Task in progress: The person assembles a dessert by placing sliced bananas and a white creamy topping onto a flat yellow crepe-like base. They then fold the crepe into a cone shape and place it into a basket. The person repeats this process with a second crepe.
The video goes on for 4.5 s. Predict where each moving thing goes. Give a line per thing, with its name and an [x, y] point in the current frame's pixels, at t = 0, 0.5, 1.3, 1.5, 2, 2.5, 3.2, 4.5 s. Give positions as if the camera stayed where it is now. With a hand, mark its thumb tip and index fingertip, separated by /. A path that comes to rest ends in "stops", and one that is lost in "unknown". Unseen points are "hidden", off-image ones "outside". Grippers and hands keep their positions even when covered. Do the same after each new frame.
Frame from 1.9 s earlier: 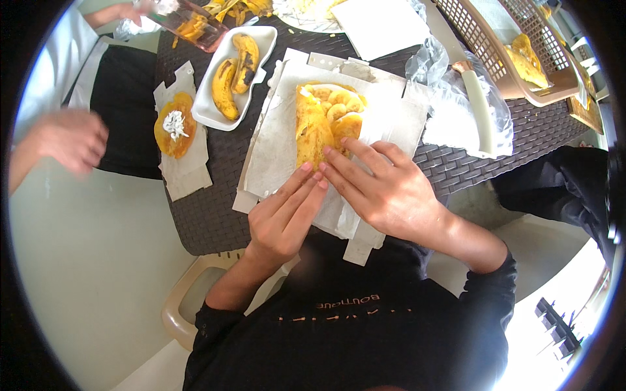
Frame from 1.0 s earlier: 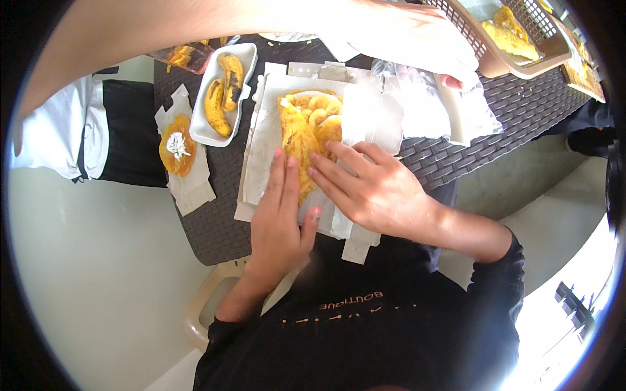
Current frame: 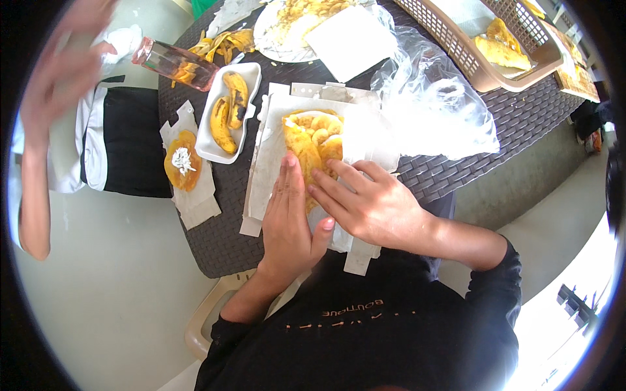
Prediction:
left hand: [334, 216]/[292, 160] [313, 211]/[279, 159] [335, 219]/[298, 162] [335, 219]/[297, 161] [331, 211]/[295, 156] [339, 212]/[301, 157] [323, 205]/[302, 156] [320, 236]/[304, 189]
right hand: [339, 209]/[320, 182] [339, 208]/[321, 183] [330, 203]/[318, 182] [327, 201]/[319, 181] [331, 204]/[323, 182] [368, 204]/[360, 181] [343, 216]/[330, 189] [340, 217]/[325, 192]

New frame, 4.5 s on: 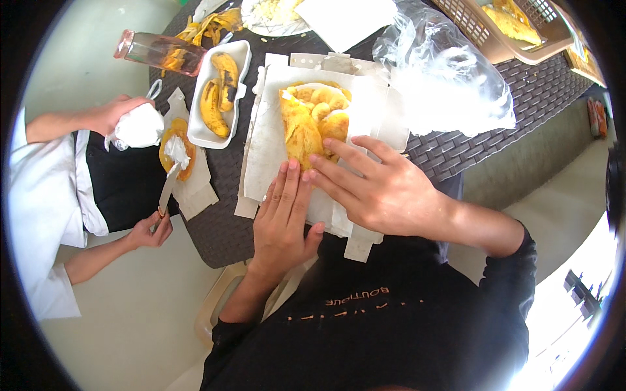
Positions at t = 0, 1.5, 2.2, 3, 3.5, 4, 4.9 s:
left hand: [325, 218]/[305, 169] [328, 189]/[300, 136] [324, 189]/[300, 138] [300, 187]/[294, 153] [293, 185]/[288, 159] [293, 182]/[285, 161] [299, 184]/[296, 169]
right hand: [345, 197]/[327, 172] [362, 204]/[360, 173] [345, 211]/[336, 173] [338, 215]/[333, 191] [334, 214]/[329, 195] [332, 214]/[318, 188] [330, 208]/[321, 184]

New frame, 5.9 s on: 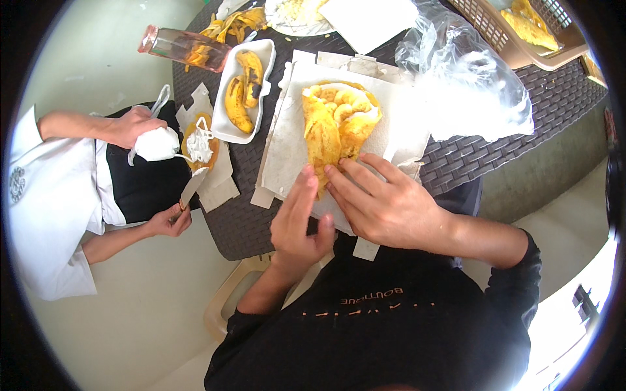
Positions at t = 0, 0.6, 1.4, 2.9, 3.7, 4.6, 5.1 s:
left hand: [331, 208]/[312, 176] [318, 190]/[314, 177] [307, 166]/[291, 130] [356, 186]/[322, 123] [363, 191]/[325, 125] [365, 186]/[327, 125] [362, 188]/[329, 131]
right hand: [356, 207]/[343, 186] [349, 211]/[333, 182] [344, 209]/[332, 182] [356, 196]/[346, 174] [384, 210]/[383, 181] [378, 202]/[381, 163] [374, 207]/[374, 165]

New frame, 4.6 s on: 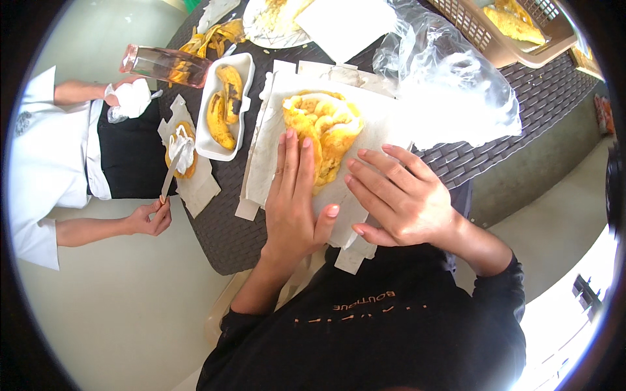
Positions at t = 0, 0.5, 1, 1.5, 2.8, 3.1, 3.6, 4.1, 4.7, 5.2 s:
yellow crepe with banana slices and cream: [323, 131] [309, 124] [309, 126] [314, 124] [313, 125] [307, 130] [304, 132] [301, 136] [292, 141] [293, 141]
left hand: [342, 203]/[304, 139] [339, 205]/[307, 146] [334, 202]/[305, 149] [329, 199]/[300, 144] [332, 196]/[302, 139] [323, 194]/[294, 139] [305, 184]/[276, 139] [291, 175]/[280, 153] [268, 173]/[261, 157] [260, 172]/[250, 156]
right hand: [357, 220]/[359, 179] [352, 225]/[351, 180] [344, 219]/[346, 182] [338, 214]/[342, 181] [351, 216]/[358, 183] [349, 217]/[351, 182] [349, 221]/[354, 182] [342, 224]/[342, 181] [335, 224]/[331, 185] [324, 225]/[326, 187]

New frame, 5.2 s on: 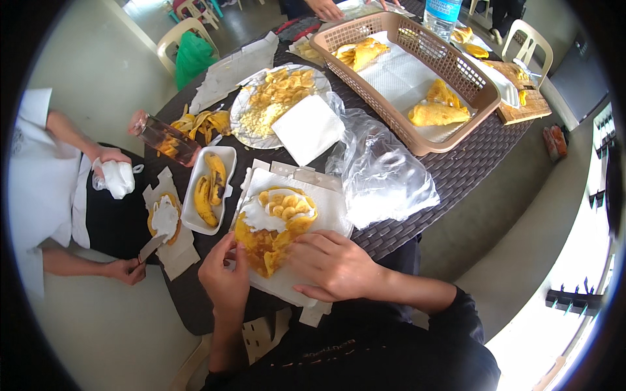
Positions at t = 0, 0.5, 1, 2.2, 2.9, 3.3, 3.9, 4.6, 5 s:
left hand: [239, 245]/[231, 232] [236, 246]/[230, 234] [239, 246]/[232, 235] [232, 238]/[225, 231] [245, 249]/[239, 240] [247, 250]/[244, 242] [244, 255]/[242, 248] [291, 284]/[286, 268] [288, 281]/[282, 264]
right hand: [296, 286]/[296, 258] [296, 286]/[298, 260] [298, 284]/[299, 259] [305, 269]/[305, 246] [315, 269]/[314, 245] [315, 273]/[316, 247] [314, 275]/[316, 247] [313, 278]/[314, 248] [310, 278]/[311, 249]

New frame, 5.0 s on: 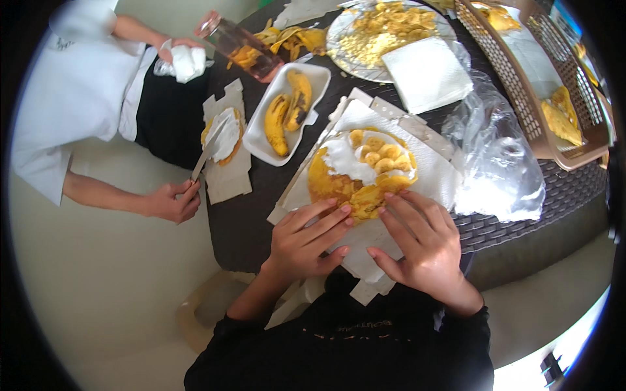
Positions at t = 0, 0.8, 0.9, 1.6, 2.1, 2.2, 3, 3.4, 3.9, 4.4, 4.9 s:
yellow crepe with banana slices and cream: [361, 174] [349, 168] stops
left hand: [348, 241]/[348, 220] [307, 187]/[301, 172] [316, 161]/[318, 148] unknown
right hand: [375, 246]/[388, 213] [346, 245]/[352, 213] [358, 264]/[361, 236] unknown

